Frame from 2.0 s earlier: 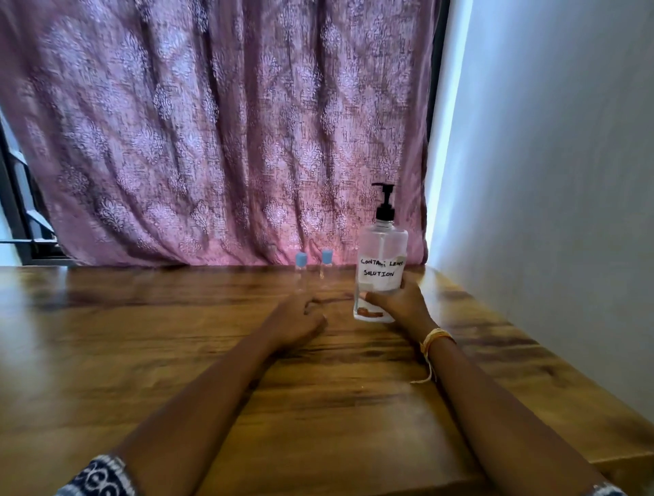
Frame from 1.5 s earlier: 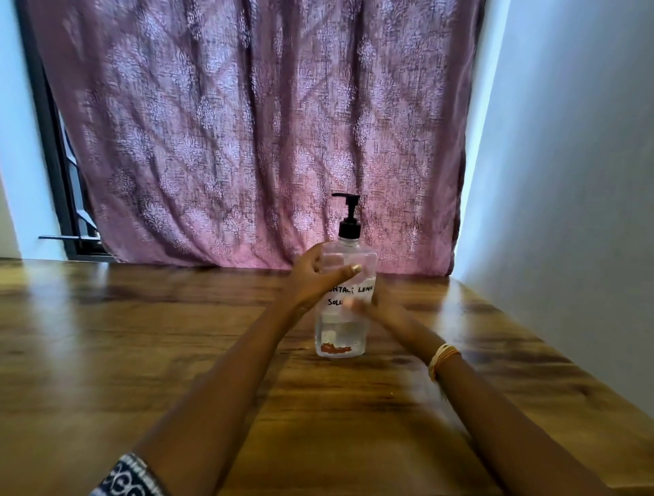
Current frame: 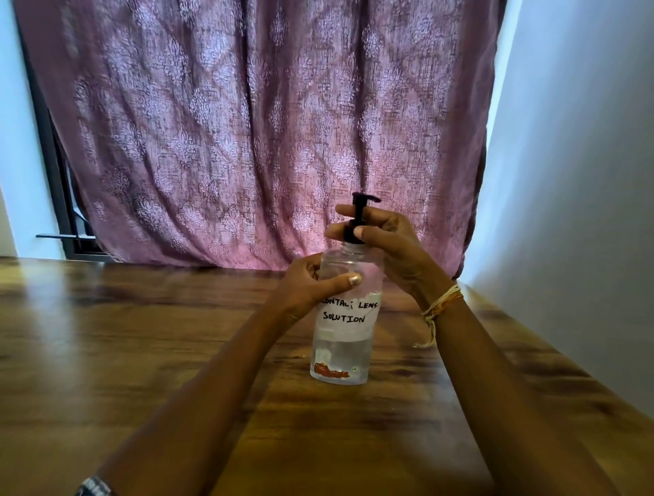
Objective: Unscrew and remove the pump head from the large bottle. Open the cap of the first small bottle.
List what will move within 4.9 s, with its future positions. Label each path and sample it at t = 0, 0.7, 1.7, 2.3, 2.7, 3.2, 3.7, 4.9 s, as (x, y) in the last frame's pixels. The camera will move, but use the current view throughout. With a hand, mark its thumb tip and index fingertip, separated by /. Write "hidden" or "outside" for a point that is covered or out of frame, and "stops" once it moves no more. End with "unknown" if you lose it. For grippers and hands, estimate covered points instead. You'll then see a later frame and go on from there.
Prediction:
large clear labeled bottle: (346, 315) (348, 314) (348, 314) (348, 314) (347, 314) (348, 314) (348, 314) (398, 287)
black pump head with tube: (358, 220) (357, 219) (359, 214) (363, 201) (394, 136) (470, 169) (452, 324) hidden
left hand: (357, 281)/(359, 267) (360, 281)/(360, 267) (361, 277)/(358, 259) (362, 280)/(356, 260) (363, 276)/(352, 259) (365, 278)/(352, 257) (361, 283)/(353, 258) (337, 324)/(332, 304)
right hand: (349, 236)/(337, 212) (348, 236)/(346, 211) (342, 244)/(342, 210) (359, 222)/(345, 211) (387, 141)/(383, 142) (454, 173)/(461, 170) (440, 332)/(440, 322) (381, 316)/(403, 288)

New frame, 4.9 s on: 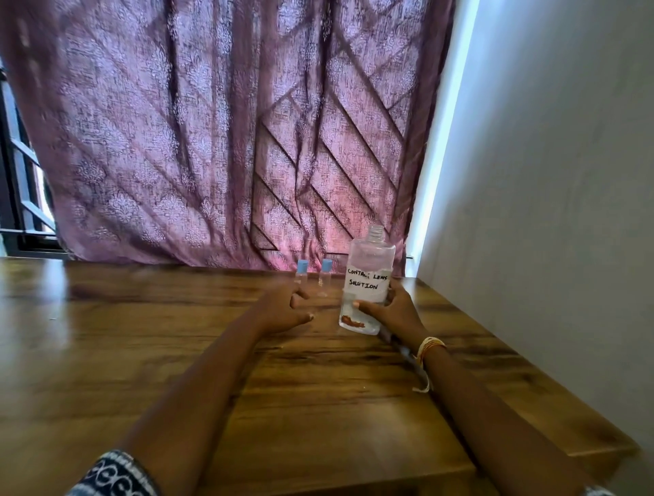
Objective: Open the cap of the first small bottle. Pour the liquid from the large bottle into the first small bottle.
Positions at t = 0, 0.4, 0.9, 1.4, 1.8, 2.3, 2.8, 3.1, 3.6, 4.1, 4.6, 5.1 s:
small clear bottle: (300, 282) (300, 282) (300, 279) (296, 315) (298, 322) (304, 322) (300, 327) (300, 327) (299, 329) (297, 327) (291, 324) (290, 325)
small light blue cap: (302, 266) (302, 266) (302, 266) (297, 296) (299, 301) (305, 298) (302, 302) (301, 304) (301, 302) (306, 291) (304, 310) (304, 314)
left hand: (313, 317)/(307, 298) (296, 319)/(294, 308) (273, 316)/(274, 306) (307, 316)/(308, 305) (307, 326)/(306, 313) (311, 328)/(311, 321) (310, 333)/(310, 325) (310, 335)/(308, 329) (309, 335)/(308, 328) (305, 337)/(309, 327) (299, 342)/(304, 330) (300, 338)/(305, 322)
right hand: (352, 308)/(370, 283) (330, 306)/(335, 290) (286, 287)/(301, 281) (288, 328)/(287, 322) (307, 330)/(299, 323) (295, 303)/(304, 294) (295, 313)/(295, 291) (297, 313)/(301, 280) (295, 312)/(298, 281) (303, 298)/(308, 281) (302, 316)/(297, 308) (350, 279)/(352, 275)

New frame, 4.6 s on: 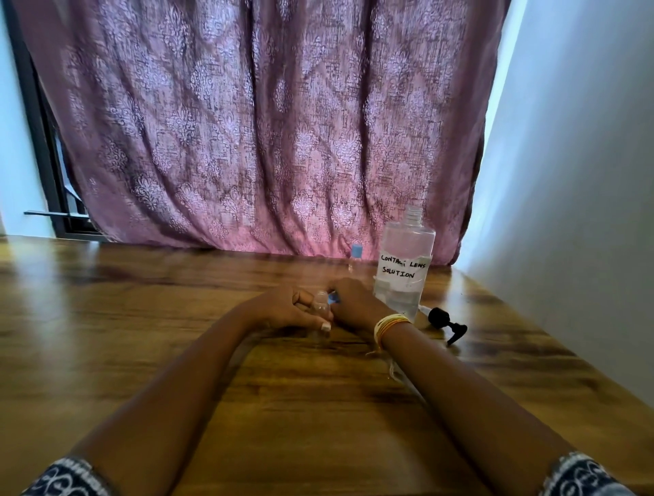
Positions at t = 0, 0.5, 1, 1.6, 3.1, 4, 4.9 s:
large clear labeled bottle: (403, 267) (403, 267) (402, 271) (380, 282) (384, 274) (382, 270) (385, 269)
left hand: (328, 332)/(333, 319) (330, 328)/(335, 311) (331, 319)/(334, 302) (322, 306)/(327, 296) stops
right hand: (332, 304)/(326, 295) (384, 266)/(387, 262) (391, 254)/(408, 243) (351, 299)/(358, 258) (351, 286)/(356, 255) stops

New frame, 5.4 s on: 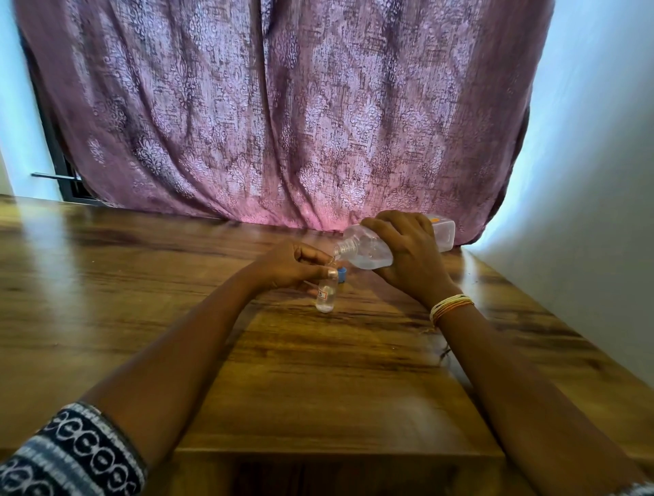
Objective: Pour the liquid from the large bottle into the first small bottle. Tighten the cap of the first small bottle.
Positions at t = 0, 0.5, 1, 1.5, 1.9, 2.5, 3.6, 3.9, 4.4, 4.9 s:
small light blue cap: (342, 274) (342, 274) (342, 274) (342, 274) (342, 274) (342, 274) (342, 274) (342, 274) (341, 272) (361, 253)
left hand: (330, 274)/(336, 266) (329, 273)/(335, 267) (330, 274)/(335, 267) (333, 277)/(337, 268) (331, 274)/(337, 267) (333, 274)/(340, 265) (330, 298)/(331, 277) (328, 295)/(332, 278) (334, 298)/(332, 278) (328, 298)/(336, 281)
right hand: (360, 254)/(368, 223) (358, 254)/(366, 224) (358, 254)/(367, 223) (357, 256)/(366, 224) (356, 260)/(365, 222) (382, 230)/(406, 207) (386, 278)/(397, 251) (393, 298)/(400, 275) (340, 283)/(333, 259) (355, 253)/(347, 241)

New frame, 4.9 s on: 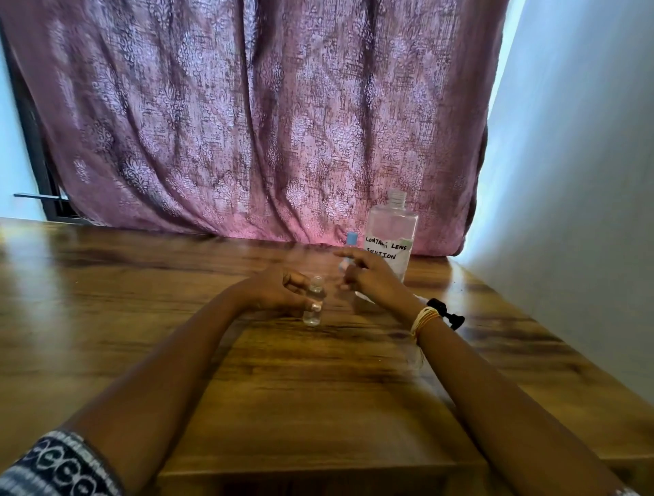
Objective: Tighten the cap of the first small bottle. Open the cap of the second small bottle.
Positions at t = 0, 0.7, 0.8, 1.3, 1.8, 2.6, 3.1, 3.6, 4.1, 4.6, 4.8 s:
small clear bottle: (314, 303) (317, 304) (317, 304) (318, 305) (318, 304) (318, 304) (320, 304) (303, 292) (272, 277) stops
small light blue cap: (345, 266) (320, 272) (324, 273) (323, 272) (322, 273) (322, 278) (323, 274) (306, 267) (275, 253) stops
left hand: (314, 312)/(322, 295) (325, 307)/(329, 295) (324, 306)/(328, 297) (323, 307)/(327, 297) (323, 307)/(328, 295) (322, 310)/(327, 297) (326, 306)/(328, 296) (307, 292)/(308, 282) (282, 290)/(273, 273) (264, 296)/(263, 287) (266, 296)/(261, 288)
right hand: (341, 266)/(333, 255) (311, 280)/(314, 264) (308, 281)/(323, 267) (315, 282)/(318, 263) (317, 281)/(320, 255) (325, 283)/(316, 258) (316, 280)/(318, 266) (323, 286)/(324, 265) (320, 300)/(318, 285) (326, 257)/(363, 233) (341, 249)/(356, 243)

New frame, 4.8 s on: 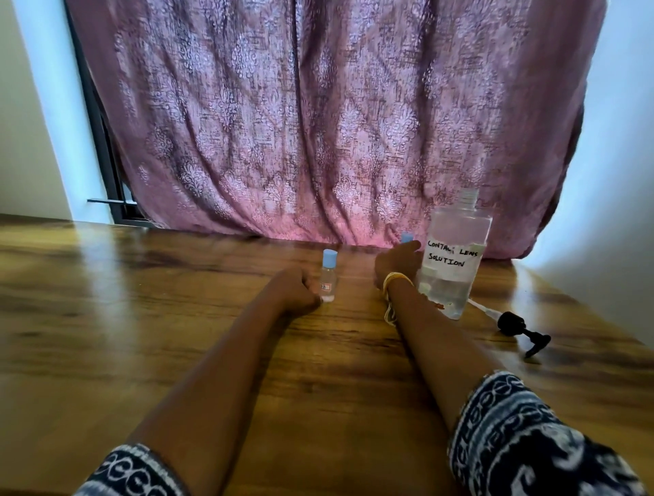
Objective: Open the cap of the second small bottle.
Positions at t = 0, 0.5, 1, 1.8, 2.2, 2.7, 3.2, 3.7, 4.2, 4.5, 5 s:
small clear bottle: (405, 256) (377, 287) (379, 306) (385, 310) (383, 310) (385, 311) (387, 310) (386, 310) (386, 308) stops
small light blue cap: (406, 238) (380, 264) (383, 281) (394, 283) (388, 284) (388, 284) (388, 282) (386, 281) (401, 274) (418, 318) (421, 322)
left hand: (318, 302)/(312, 294) (346, 312)/(333, 321) (376, 297)/(375, 281) (384, 301)/(388, 301) (383, 303)/(387, 295) (383, 305)/(385, 299) (385, 306)/(387, 300) (385, 304)/(385, 303) (386, 306)/(387, 295) stops
right hand: (394, 253)/(411, 246) (365, 293)/(370, 280) (375, 322)/(376, 295) (375, 285)/(379, 280) (387, 287)/(377, 268) (378, 295)/(378, 268) (381, 287)/(381, 265) (385, 287)/(381, 261) (395, 285)/(405, 269) (412, 321)/(409, 310) (440, 252)/(448, 256)

